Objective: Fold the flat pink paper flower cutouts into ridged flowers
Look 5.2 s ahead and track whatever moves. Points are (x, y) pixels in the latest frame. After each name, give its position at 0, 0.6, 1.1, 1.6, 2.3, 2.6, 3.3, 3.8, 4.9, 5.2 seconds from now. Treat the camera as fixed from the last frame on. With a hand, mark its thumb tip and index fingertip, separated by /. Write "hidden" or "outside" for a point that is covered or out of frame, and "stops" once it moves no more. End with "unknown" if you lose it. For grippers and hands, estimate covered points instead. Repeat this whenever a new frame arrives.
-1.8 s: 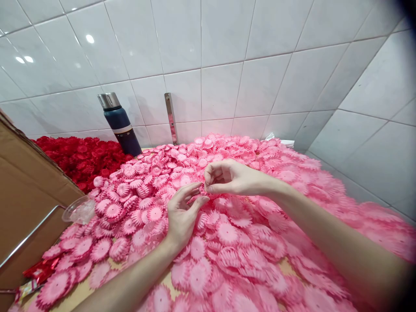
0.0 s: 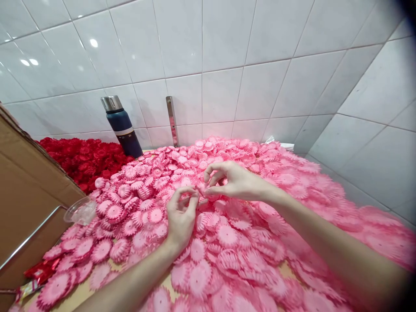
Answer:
right hand: (206, 193)/(207, 186) (206, 199)/(207, 191) (208, 198)/(208, 191) (211, 192)/(208, 189) (217, 191)/(213, 188) (213, 187)/(212, 183) (210, 193)/(208, 189) (212, 192)/(207, 190) (219, 183)/(213, 186) (212, 192)/(210, 194)

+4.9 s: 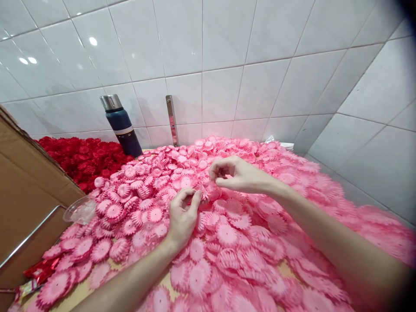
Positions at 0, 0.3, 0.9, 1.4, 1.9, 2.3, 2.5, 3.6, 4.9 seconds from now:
left hand: (202, 193)/(203, 197) (202, 193)/(203, 196) (201, 194)/(204, 195) (204, 195)/(207, 195) (202, 193)/(205, 195) (205, 196)/(207, 190) (206, 198)/(207, 194) (202, 193)/(201, 208) (206, 195)/(204, 192)
right hand: (219, 183)/(214, 185) (212, 192)/(210, 193) (208, 189)/(211, 188) (206, 196)/(212, 196) (221, 167)/(226, 165) (209, 183)/(208, 188) (219, 158)/(217, 154) (205, 202)/(203, 195) (209, 172)/(220, 181)

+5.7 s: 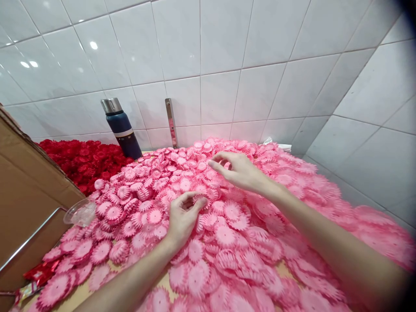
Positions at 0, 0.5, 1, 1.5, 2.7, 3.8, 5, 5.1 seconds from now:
left hand: (207, 199)/(205, 196) (202, 195)/(200, 210) (206, 196)/(204, 199) (200, 193)/(202, 206) (206, 196)/(202, 206) (208, 199)/(203, 209) (199, 194)/(199, 212) (198, 194)/(199, 212)
right hand: (209, 163)/(210, 167) (204, 199)/(202, 201) (215, 160)/(217, 146) (203, 196)/(199, 199) (206, 181)/(208, 189) (212, 161)/(213, 156) (200, 206)/(197, 202) (200, 204)/(198, 206)

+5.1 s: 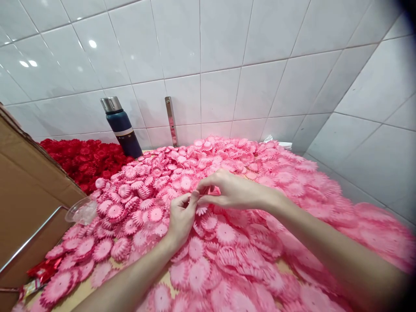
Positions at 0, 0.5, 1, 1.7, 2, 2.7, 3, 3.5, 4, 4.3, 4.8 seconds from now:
pink paper flower cutout stack: hidden hidden hidden (191, 155) (199, 176) (202, 187) (195, 184) (205, 192) (210, 200) (207, 199) (207, 198)
left hand: (199, 192)/(199, 210) (205, 194)/(205, 201) (212, 199)/(214, 203) (201, 192)/(201, 189) (199, 190)/(196, 183) (204, 192)/(197, 184) (198, 189)/(192, 178) (210, 200)/(204, 185) (212, 205)/(216, 194) (209, 203)/(212, 194) (213, 207)/(206, 186)
right hand: (200, 202)/(198, 204) (209, 181)/(206, 172) (188, 178)/(177, 177) (190, 158)/(187, 155) (198, 174)/(195, 172) (206, 185)/(201, 191) (188, 143)/(188, 148) (261, 157)/(258, 163) (235, 190)/(239, 201) (223, 198)/(223, 209) (210, 203)/(210, 206)

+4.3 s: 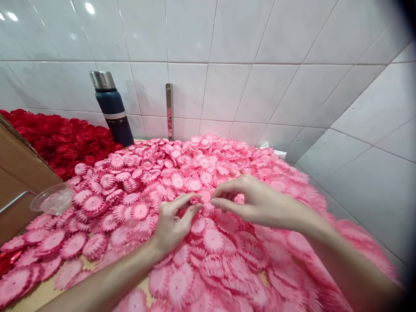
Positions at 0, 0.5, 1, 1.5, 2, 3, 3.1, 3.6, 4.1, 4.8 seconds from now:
pink ridged paper flower: hidden hidden hidden hidden hidden hidden hidden hidden (198, 199) (265, 137)
left hand: (200, 205)/(204, 196) (203, 211)/(199, 188) (204, 210)/(199, 188) (197, 198)/(196, 199) (193, 199)/(195, 203) (196, 205)/(194, 215) (198, 202)/(196, 212) (194, 198)/(189, 212) (192, 201)/(195, 199) (202, 206)/(200, 195)
right hand: (216, 203)/(214, 215) (201, 207)/(201, 209) (202, 205)/(202, 212) (204, 197)/(206, 203) (207, 194)/(206, 201) (205, 205)/(210, 210) (204, 207)/(207, 213) (215, 183)/(219, 192) (203, 200)/(205, 207) (250, 145)/(249, 151)

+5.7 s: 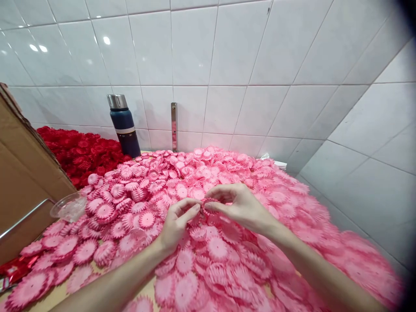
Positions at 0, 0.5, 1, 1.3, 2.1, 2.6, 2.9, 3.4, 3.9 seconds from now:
pink paper flower cutout stack: (202, 206) (204, 206) (204, 210) (204, 215) (199, 208) (207, 210) (204, 211) (202, 210) (201, 207)
left hand: (201, 207)/(204, 206) (206, 213)/(205, 203) (209, 213)/(208, 213) (212, 219)/(210, 216) (208, 214)/(203, 210) (211, 218)/(206, 211) (208, 211)/(204, 219) (206, 210)/(202, 220) (205, 210)/(200, 216)
right hand: (206, 205)/(203, 204) (205, 203)/(204, 197) (205, 210)/(213, 205) (201, 210)/(212, 205) (211, 205)/(213, 195) (205, 221)/(209, 209) (203, 222)/(206, 210) (203, 218)/(197, 201) (205, 215)/(197, 208)

